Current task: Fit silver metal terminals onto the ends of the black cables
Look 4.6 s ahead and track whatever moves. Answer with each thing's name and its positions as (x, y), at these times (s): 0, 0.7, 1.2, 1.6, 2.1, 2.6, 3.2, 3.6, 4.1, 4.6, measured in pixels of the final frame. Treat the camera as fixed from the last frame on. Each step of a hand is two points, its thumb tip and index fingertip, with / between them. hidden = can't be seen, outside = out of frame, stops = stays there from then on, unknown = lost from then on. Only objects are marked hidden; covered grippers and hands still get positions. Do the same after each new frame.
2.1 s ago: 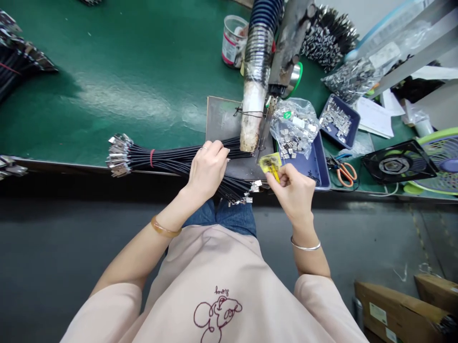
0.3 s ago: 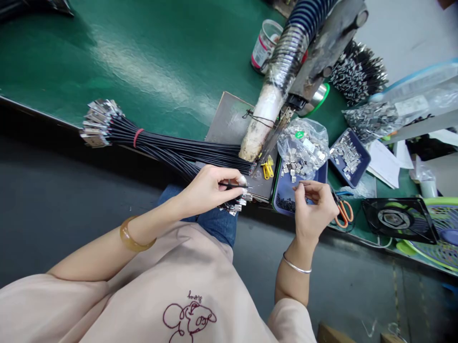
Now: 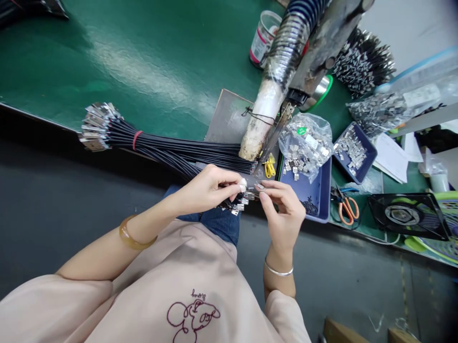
silver metal terminal: (258, 187) (248, 184) (256, 179) (257, 176) (258, 175) (256, 180) (255, 178) (256, 180) (255, 179) (253, 186)
left hand: (244, 188)/(235, 200) (243, 186)/(237, 196) (246, 186)/(237, 195) (247, 179)/(240, 191) (247, 177)/(242, 188) (247, 183)/(242, 194) (248, 178)/(248, 187) (247, 180)/(246, 189) (247, 180)/(248, 186) (245, 184)/(246, 186)
right hand: (263, 193)/(260, 193) (248, 195)/(246, 192) (259, 194)/(258, 193) (257, 192)/(255, 196) (255, 190)/(253, 195) (259, 189)/(257, 191) (258, 186)/(257, 189) (258, 191)/(258, 196) (259, 190)/(258, 194) (254, 195)/(253, 198)

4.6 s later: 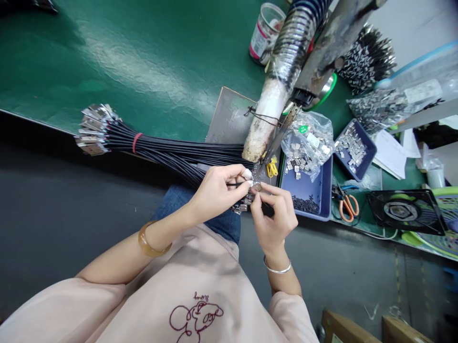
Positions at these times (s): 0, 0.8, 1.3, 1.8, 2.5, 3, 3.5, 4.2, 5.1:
silver metal terminal: (256, 187) (256, 181) (257, 181) (257, 180) (257, 185) (253, 194) (256, 197) (256, 189) (256, 189)
left hand: (248, 185)/(250, 187) (249, 183)/(252, 184) (249, 184)/(251, 184) (249, 180)/(251, 181) (247, 187)/(245, 189) (246, 192)/(242, 203) (246, 198)/(246, 204) (248, 190)/(242, 193) (244, 193)/(240, 194)
right hand: (257, 196)/(257, 200) (257, 187)/(257, 191) (258, 187)/(257, 190) (258, 184)/(256, 186) (259, 191)/(257, 193) (256, 200)/(255, 195) (293, 181)/(292, 186) (265, 191)/(262, 193) (262, 187)/(257, 196)

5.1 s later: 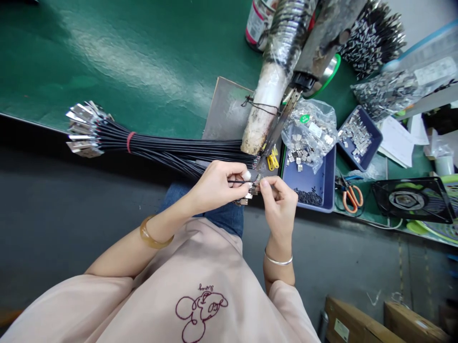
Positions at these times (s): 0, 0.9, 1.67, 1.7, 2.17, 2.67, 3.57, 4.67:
bundle of black cables with red band: (165, 152) (164, 152) (166, 151) (165, 150) (167, 151) (167, 149) (176, 141) (177, 143)
thin piece of solder wire: hidden (266, 193) hidden hidden hidden (320, 183) hidden hidden
left hand: (244, 187)/(240, 189) (251, 186)/(250, 190) (253, 176)/(250, 182) (254, 176)/(250, 181) (251, 176)/(247, 181) (238, 184)/(239, 187) (212, 152)/(212, 157) (249, 182)/(241, 193)
right hand: (262, 180)/(257, 190) (286, 189)/(289, 182) (262, 180)/(263, 184) (262, 179)/(263, 184) (262, 180)/(261, 184) (318, 210)/(325, 205) (306, 170)/(302, 175) (255, 184)/(254, 185)

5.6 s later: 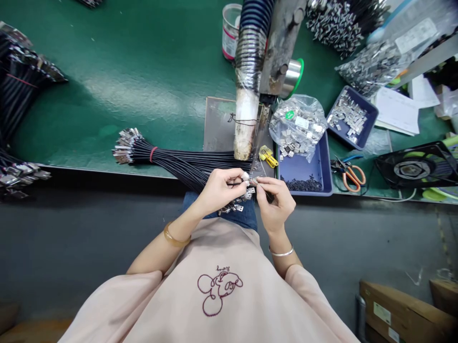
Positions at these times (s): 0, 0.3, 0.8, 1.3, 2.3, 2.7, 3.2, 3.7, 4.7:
silver metal terminal: (254, 181) (257, 174) (254, 172) (255, 170) (254, 173) stops
left hand: (245, 185)/(244, 189) (245, 182)/(243, 187) (247, 175)/(243, 183) (246, 173)/(245, 181) (247, 175)/(250, 179) (246, 178)/(250, 182) stops
right hand: (258, 187)/(257, 187) (264, 184)/(262, 183) (256, 182)/(253, 184) (254, 182)/(251, 184) (255, 177)/(255, 182) (257, 181)/(256, 186) (255, 179)/(254, 184) stops

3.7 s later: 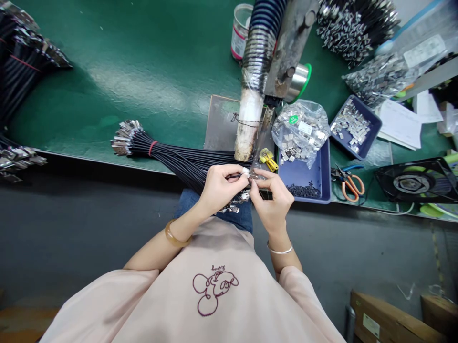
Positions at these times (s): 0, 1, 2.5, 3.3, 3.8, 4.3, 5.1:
bundle of black cables with red band: (183, 160) (181, 160) (178, 162) (190, 167) (191, 165) (183, 162) (182, 162)
thin piece of solder wire: hidden hidden (255, 175) (280, 175) (295, 175) (256, 172) (254, 174)
silver metal terminal: (253, 175) (252, 177) (247, 189) (251, 188) (250, 185) stops
left hand: (245, 178)/(250, 181) (245, 181)/(248, 181) (240, 191)/(240, 196) (243, 191)/(247, 192) (244, 189)/(243, 189) (244, 187)/(241, 187) (242, 188)/(239, 190)
right hand: (255, 183)/(253, 189) (251, 182)/(252, 185) (259, 189)/(257, 192) (285, 184)/(287, 187) (302, 182)/(304, 181) (256, 183)/(253, 186) (253, 184)/(251, 192)

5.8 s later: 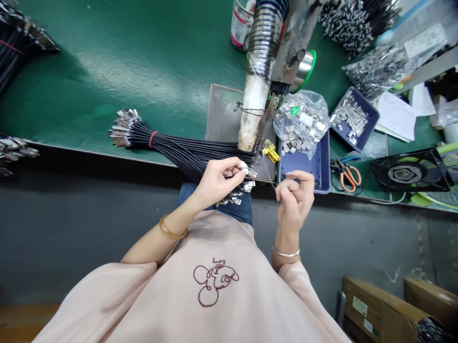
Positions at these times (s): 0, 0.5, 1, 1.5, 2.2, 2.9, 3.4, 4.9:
silver metal terminal: hidden hidden hidden hidden hidden hidden (278, 170) (257, 166)
left hand: (246, 173)/(245, 177) (247, 175)/(246, 179) (250, 169)/(248, 173) (250, 170)/(248, 174) (235, 171)/(235, 176) (243, 175)/(243, 177) (244, 174)/(245, 175) (248, 170)/(245, 179)
right hand: (283, 184)/(284, 174) (257, 173)/(260, 178) (257, 171)/(259, 175) (258, 173)/(259, 178) (291, 161)/(294, 164) (290, 168)/(290, 172) (280, 174)/(278, 177) (260, 177)/(260, 179)

